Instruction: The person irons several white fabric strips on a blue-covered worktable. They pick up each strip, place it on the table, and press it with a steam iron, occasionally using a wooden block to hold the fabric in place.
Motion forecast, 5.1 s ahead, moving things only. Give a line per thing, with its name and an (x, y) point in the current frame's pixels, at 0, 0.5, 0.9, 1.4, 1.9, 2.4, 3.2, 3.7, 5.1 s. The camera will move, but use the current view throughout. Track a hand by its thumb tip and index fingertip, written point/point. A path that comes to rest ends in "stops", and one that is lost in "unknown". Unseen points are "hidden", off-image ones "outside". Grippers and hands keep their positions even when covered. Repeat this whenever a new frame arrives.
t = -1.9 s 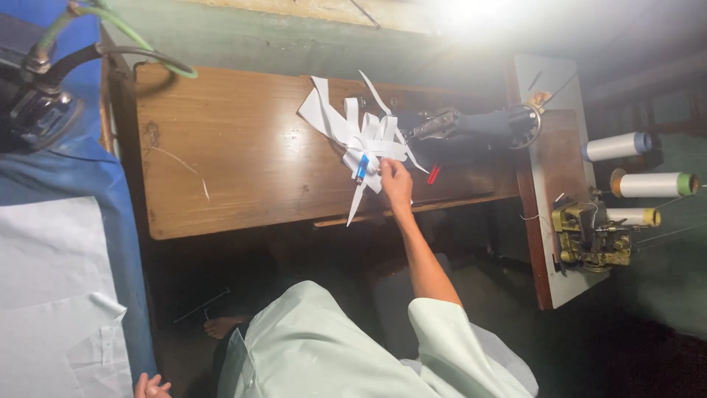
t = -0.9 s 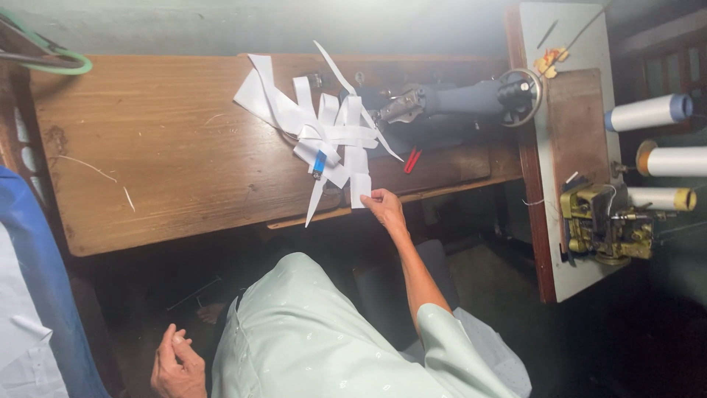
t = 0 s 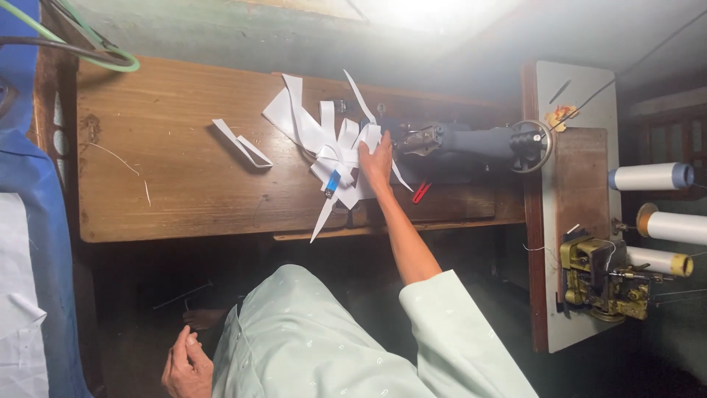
wide white fabric strip with flared ends: (368, 142) (409, 147) (217, 235) (115, 349) (119, 339) (132, 297) (176, 301) (138, 348) outside
wide white fabric strip with flared ends: (348, 137) (348, 137) (348, 137) (352, 142) (363, 132) (287, 212) (239, 145) stops
narrow white fabric strip with rounded ends: (327, 117) (327, 117) (327, 117) (327, 117) (327, 117) (327, 117) (322, 110) (317, 92) outside
left hand: (185, 336)/(186, 327) (170, 341)/(171, 331) (191, 305)/(225, 280) (121, 354)/(138, 327) (122, 342)/(140, 320) (168, 285)/(177, 264) (186, 285)/(203, 278) (133, 324)/(155, 309) outside
right hand: (365, 143)/(390, 132) (406, 146)/(416, 138) (250, 282)/(259, 277) (344, 122)/(361, 127) (371, 110)/(371, 116) (268, 182)/(273, 160) (327, 106)/(338, 102) (316, 68)/(320, 79) outside

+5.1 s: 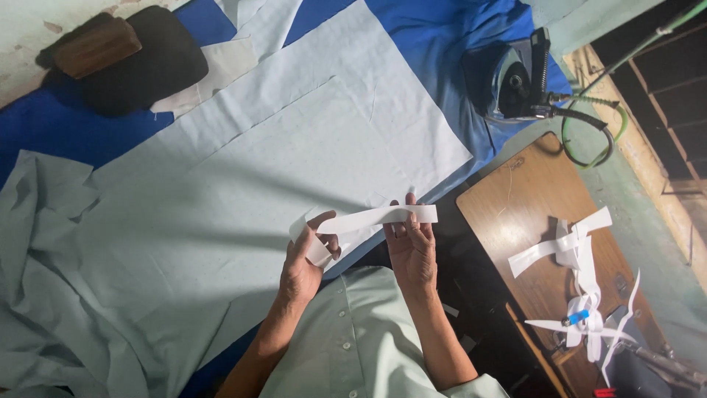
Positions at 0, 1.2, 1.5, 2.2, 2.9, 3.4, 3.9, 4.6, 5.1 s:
wide white fabric strip with flared ends: (313, 245) (255, 210) (225, 213) (265, 214) hidden hidden (171, 277) (304, 203) (312, 225)
narrow white fabric strip with rounded ends: (378, 217) (417, 172) (420, 169) (378, 166) (352, 186) (336, 193) (308, 205) (261, 84) (261, 84)
left hand: (310, 229)/(330, 212) (224, 183)/(258, 178) (209, 177)/(215, 183) (285, 213)/(286, 210) unknown
right hand: (409, 215)/(419, 204) (401, 192)/(400, 172) (407, 186)/(397, 177) (364, 186)/(353, 177) (416, 135)/(414, 131) (410, 151)/(402, 144) (393, 152)/(376, 151) (294, 186)/(284, 202) (364, 184)/(369, 186)

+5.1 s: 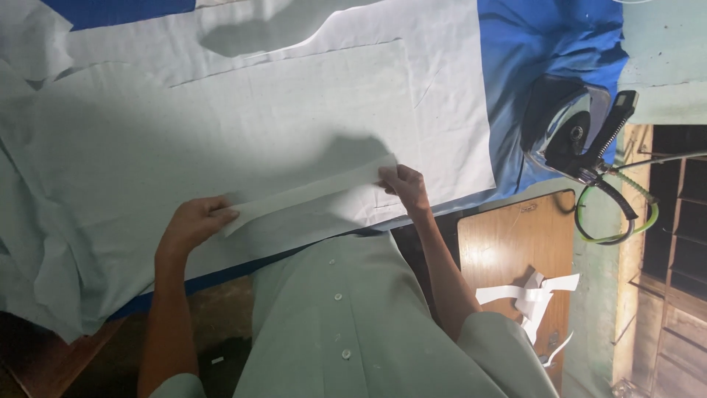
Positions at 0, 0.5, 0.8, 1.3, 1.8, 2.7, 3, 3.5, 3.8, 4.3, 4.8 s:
wide white fabric strip with flared ends: (309, 192) (304, 188) (295, 187) (337, 179) (314, 187) (315, 186) (305, 190) (318, 181) (310, 170) (171, 117) (171, 117)
narrow white fabric strip with rounded ends: (326, 19) (326, 19) (326, 19) (326, 19) (326, 19) (326, 19) (326, 19) (326, 19) (326, 19) (326, 19) (335, 94)
left hand: (238, 211)/(233, 208) (229, 201)/(217, 201) (339, 201)/(318, 164) (360, 191)/(350, 184) (224, 207)/(226, 211) (259, 222)/(257, 205) (250, 224)/(238, 204) (259, 208)/(239, 189) (239, 182)/(223, 183) (262, 82)/(249, 43) (267, 153)/(288, 139)
right hand: (377, 170)/(381, 172) (380, 167)/(388, 166) (360, 172)/(363, 171) (361, 153)/(365, 145) (395, 157)/(400, 154) (390, 173)/(398, 162) (366, 199)/(374, 181) (373, 194)/(376, 174) (375, 190)/(380, 170) (348, 174)/(346, 169) (339, 111)/(324, 108)

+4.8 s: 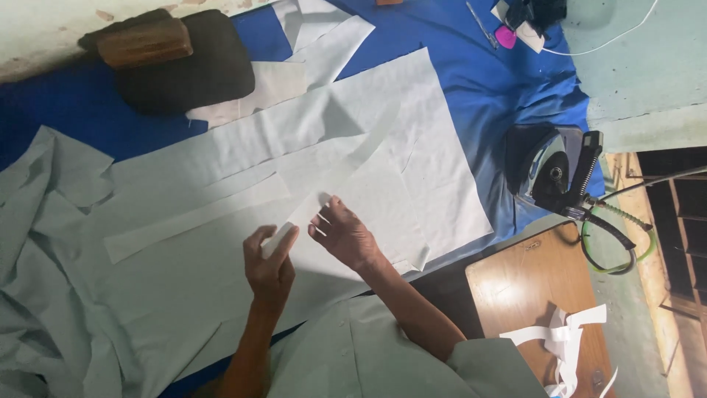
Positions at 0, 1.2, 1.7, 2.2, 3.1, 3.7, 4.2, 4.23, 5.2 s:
narrow white fabric strip with rounded ends: (331, 186) (330, 273) (321, 249) (291, 282) (321, 258) (322, 260) stops
left hand: (280, 243)/(297, 230) (246, 322)/(240, 310) (356, 302)/(321, 264) (248, 278)/(254, 270) (241, 291)/(238, 294) (236, 295)/(235, 298) (236, 300)/(230, 304) (236, 300)/(230, 304) (286, 304)/(282, 292)
right hand: (336, 200)/(324, 198) (418, 231)/(411, 240) (339, 292)/(350, 242) (345, 289)/(356, 284) (402, 226)/(409, 223) (399, 230)/(411, 224) stops

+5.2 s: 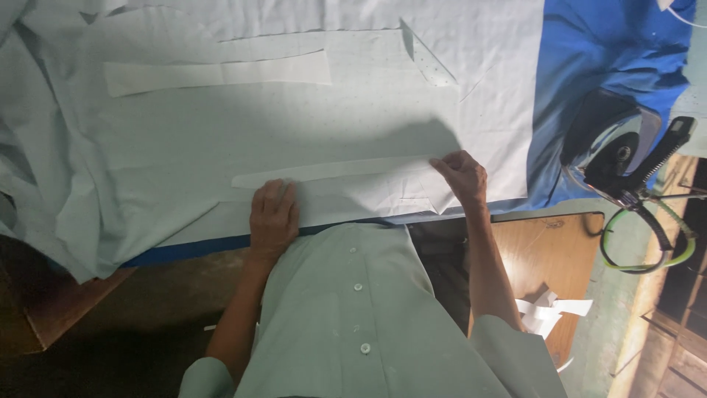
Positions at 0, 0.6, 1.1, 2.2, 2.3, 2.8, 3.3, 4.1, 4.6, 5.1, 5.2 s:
black steam iron: (621, 155) (621, 155) (621, 155) (621, 155) (621, 155) (621, 155) (621, 155) (632, 159) (596, 160) (422, 167) (422, 168)
left hand: (294, 201)/(294, 186) (299, 203)/(299, 185) (297, 203)/(297, 184) (288, 206)/(268, 187) (296, 208)/(278, 189) (365, 197)/(366, 172) stops
right hand: (430, 160)/(445, 160) (435, 159)/(447, 158) (377, 202)/(386, 179) (380, 197)/(388, 175) (379, 196)/(388, 174) (381, 197)/(388, 173) (642, 135)/(672, 133) (666, 125)/(644, 152) (595, 142)/(601, 163) (420, 189)/(429, 181) (417, 191)/(429, 182)

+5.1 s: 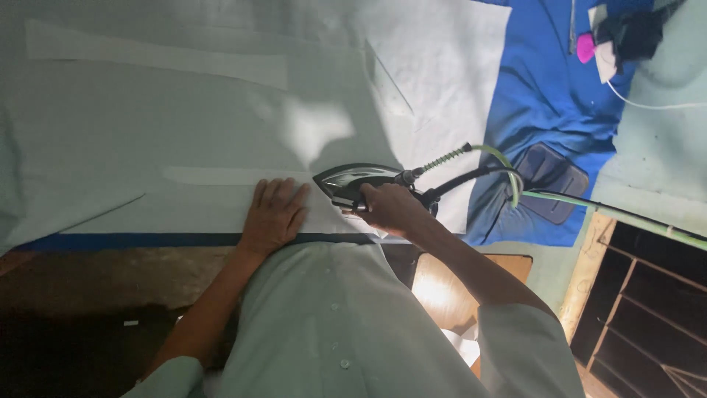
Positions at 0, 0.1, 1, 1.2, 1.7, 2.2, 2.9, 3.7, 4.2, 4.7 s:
black steam iron: (362, 188) (362, 189) (358, 189) (357, 189) (357, 189) (355, 186) (342, 186) (295, 182) (282, 182) (281, 182)
left hand: (305, 210)/(310, 186) (304, 210)/(309, 187) (193, 197)/(185, 177) (190, 197)/(183, 177) (192, 198)/(183, 177) (280, 201)/(282, 177) (189, 197)/(183, 174) (163, 192)/(156, 171) (123, 182)/(115, 171) (119, 179)/(111, 171)
right hand: (356, 210)/(368, 204) (353, 211)/(367, 204) (359, 213)/(370, 205) (359, 212)/(372, 204) (359, 213)/(370, 204) (356, 212)/(369, 203) (344, 209)/(356, 204) (292, 205)/(300, 198) (279, 203)/(287, 196) (280, 206)/(288, 196)

